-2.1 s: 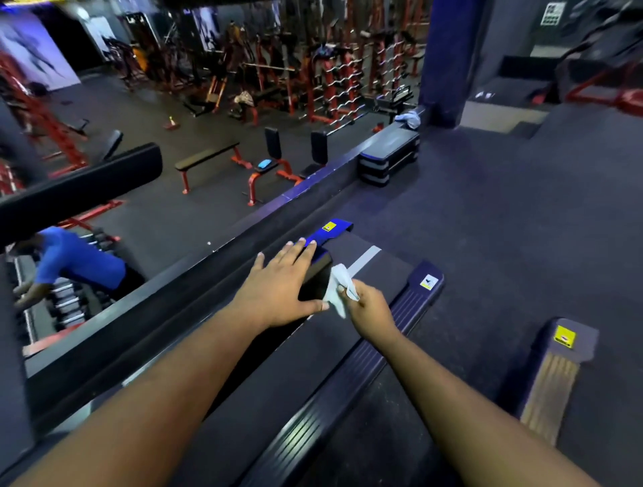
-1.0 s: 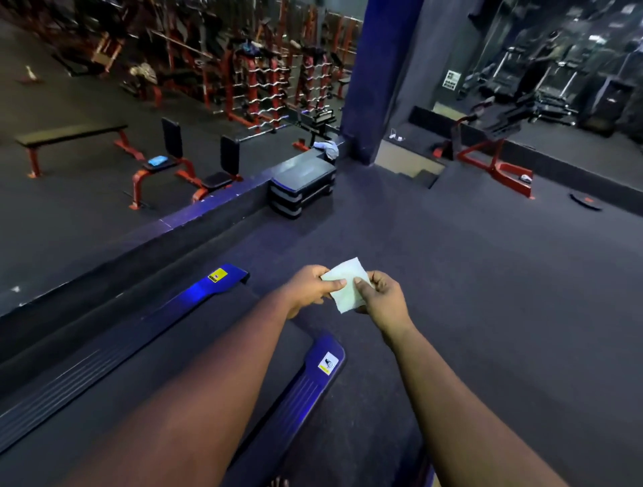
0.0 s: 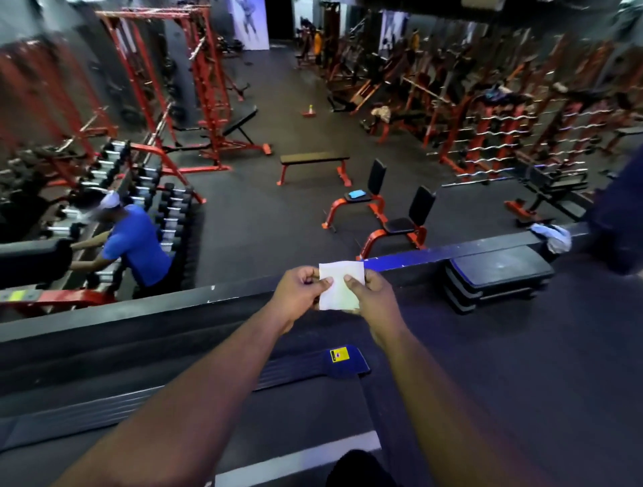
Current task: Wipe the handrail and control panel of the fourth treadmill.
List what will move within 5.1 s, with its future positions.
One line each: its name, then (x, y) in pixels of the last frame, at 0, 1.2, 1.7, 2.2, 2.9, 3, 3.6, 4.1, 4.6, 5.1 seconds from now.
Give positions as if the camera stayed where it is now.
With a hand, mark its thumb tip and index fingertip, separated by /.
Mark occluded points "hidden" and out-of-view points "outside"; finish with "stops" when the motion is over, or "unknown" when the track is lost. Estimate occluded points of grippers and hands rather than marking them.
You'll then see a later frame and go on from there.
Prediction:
white folded wipe: (341, 285) outside outside outside hidden hidden hidden outside outside hidden
left hand: (330, 281)/(330, 283) outside unknown
right hand: (346, 281)/(344, 277) outside outside outside unknown

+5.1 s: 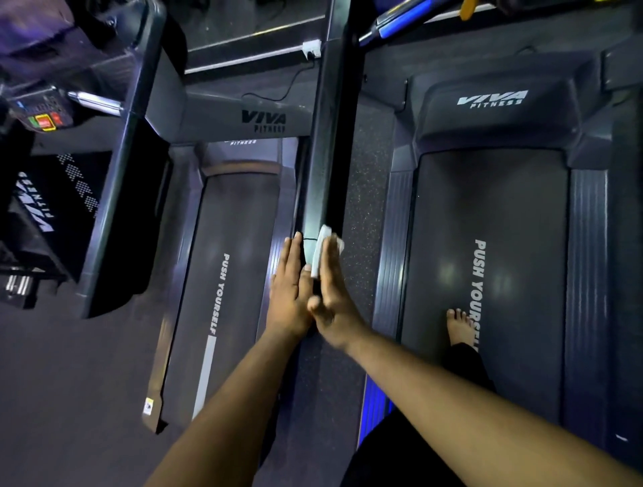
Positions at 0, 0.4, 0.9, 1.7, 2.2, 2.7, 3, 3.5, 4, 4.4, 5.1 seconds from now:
white folded wipe: (323, 250) (329, 210) (336, 216) (341, 148) (344, 144) (340, 113) (353, 53) (356, 80) (344, 138) (335, 216) (323, 280)
left hand: (305, 266)/(296, 235) (320, 227)/(312, 192) (319, 186)/(311, 157) (322, 129)/(312, 106) (324, 115)/(314, 93) (326, 113)/(316, 91) (325, 116)/(315, 92) (325, 113)/(316, 91) (324, 116)/(315, 95) (314, 187)/(300, 165) (324, 289)/(298, 258)
right hand: (304, 290)/(326, 241) (317, 247)/(330, 207) (323, 241)/(336, 210) (325, 168)/(340, 151) (328, 169)/(337, 148) (331, 134)/(337, 121) (349, 51)/(355, 59) (342, 81)/(355, 91) (328, 158)/(342, 147) (316, 248)/(334, 214) (323, 290)/(307, 279)

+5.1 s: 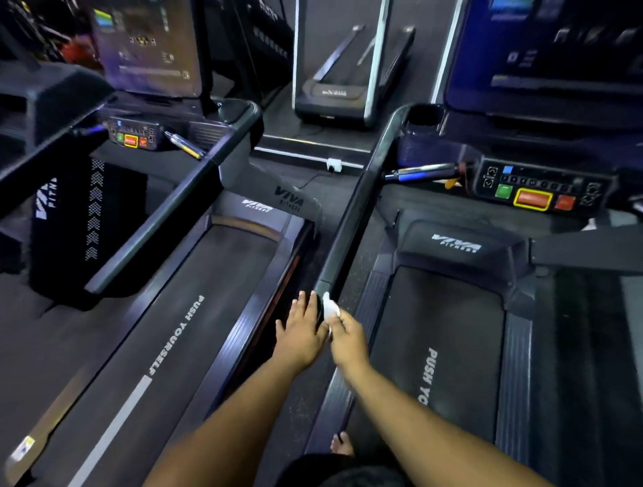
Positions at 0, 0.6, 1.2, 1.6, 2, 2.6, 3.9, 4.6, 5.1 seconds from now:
white folded wipe: (331, 309) (413, 265) (446, 206) (436, 166) (431, 172) (416, 174) (402, 176) (429, 172) (448, 169)
left hand: (327, 319)/(312, 292) (408, 263)/(401, 265) (437, 208)/(431, 211) (428, 171)/(420, 165) (406, 194)/(407, 169) (399, 184)/(405, 159) (391, 182)/(393, 158) (393, 184)/(396, 159) (393, 184)/(395, 163)
right hand: (329, 317)/(319, 305) (415, 256)/(413, 253) (446, 203)/(451, 187) (440, 162)/(444, 146) (432, 181)/(429, 168) (407, 182)/(420, 170) (399, 183)/(404, 171) (419, 193)/(421, 173) (429, 196)/(428, 173)

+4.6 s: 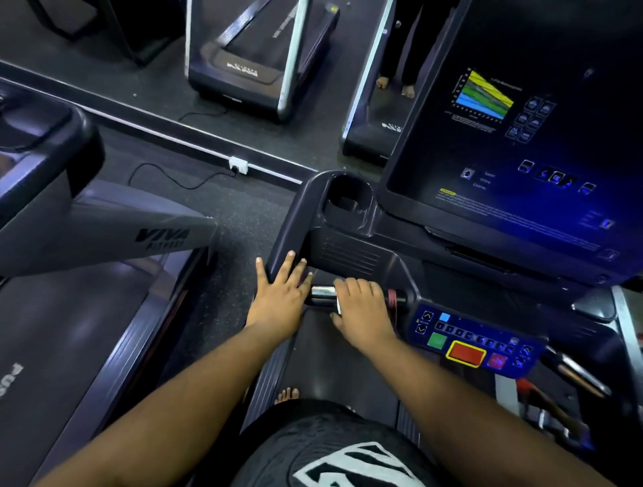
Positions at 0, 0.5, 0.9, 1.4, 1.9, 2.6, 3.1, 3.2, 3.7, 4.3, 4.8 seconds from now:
white folded wipe: (350, 293) (375, 292) (374, 292) (372, 293) (353, 294) (426, 280) (429, 279) (436, 289) (453, 303) (488, 301) (458, 283)
left hand: (302, 307)/(308, 268) (302, 307)/(307, 271) (302, 308)/(307, 271) (306, 308)/(308, 272) (307, 311)/(309, 273) (396, 318)/(391, 268) (393, 322)/(403, 267) (398, 323)/(403, 268) (403, 331)/(402, 265) (417, 341)/(407, 263) (419, 341)/(408, 263)
right hand: (335, 320)/(340, 289) (348, 327)/(349, 291) (325, 323)/(327, 282) (362, 339)/(360, 291) (361, 313)/(345, 284) (424, 291)/(428, 266) (400, 309)/(417, 266) (412, 328)/(420, 273) (435, 351)/(436, 285) (455, 327)/(473, 288) (437, 302)/(443, 270)

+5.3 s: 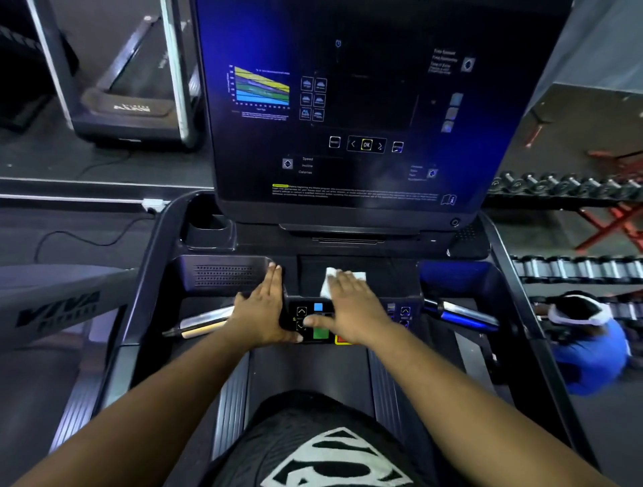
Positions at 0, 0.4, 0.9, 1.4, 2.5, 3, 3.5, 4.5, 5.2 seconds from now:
white folded wipe: (340, 281) (364, 285) (345, 296) (318, 312) (301, 315) (380, 313) (394, 317) (310, 323) (352, 314)
left hand: (302, 339)/(274, 265) (302, 339)/(275, 265) (300, 340)/(275, 264) (283, 349)/(275, 266) (286, 347)/(277, 269) (297, 350)/(283, 270) (300, 350)/(284, 271) (293, 352)/(282, 270) (309, 347)/(315, 276)
right hand: (305, 320)/(332, 272) (324, 327)/(358, 272) (314, 361)/(338, 292) (294, 367)/(311, 304) (266, 390)/(291, 319) (323, 357)/(370, 310) (342, 357)/(388, 312) (289, 394)/(306, 326) (325, 365)/(349, 309)

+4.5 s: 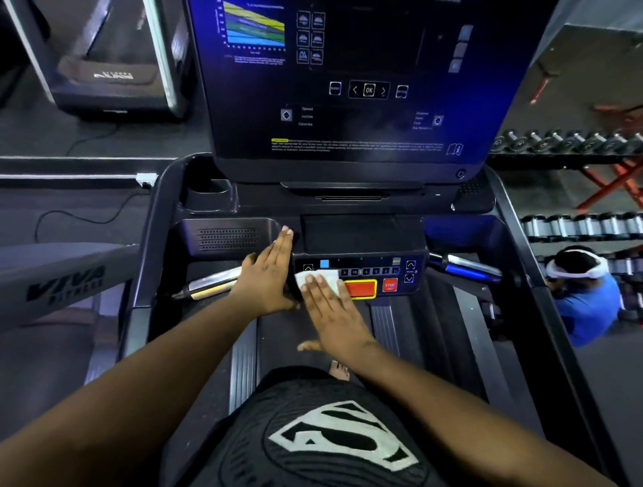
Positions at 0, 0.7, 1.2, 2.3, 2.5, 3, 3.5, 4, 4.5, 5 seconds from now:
white folded wipe: (316, 281) (358, 270) (410, 273) (389, 224) (402, 226) (413, 225) (419, 249) (374, 247) (339, 238) (314, 223)
left hand: (301, 308)/(286, 229) (317, 303)/(320, 233) (346, 297)/(354, 236) (346, 297)/(358, 231) (346, 295)/(358, 229) (347, 296)/(359, 228) (346, 295)/(360, 230) (329, 284)/(326, 231) (308, 287)/(285, 222) (307, 287)/(288, 224)
right hand: (300, 347)/(313, 284) (334, 319)/(355, 265) (371, 314)/(403, 273) (362, 246)/(379, 218) (360, 255)/(388, 221) (388, 245)/(412, 217) (370, 297)/(405, 246) (351, 291)/(363, 239) (316, 273)/(331, 231) (279, 252)/(304, 223)

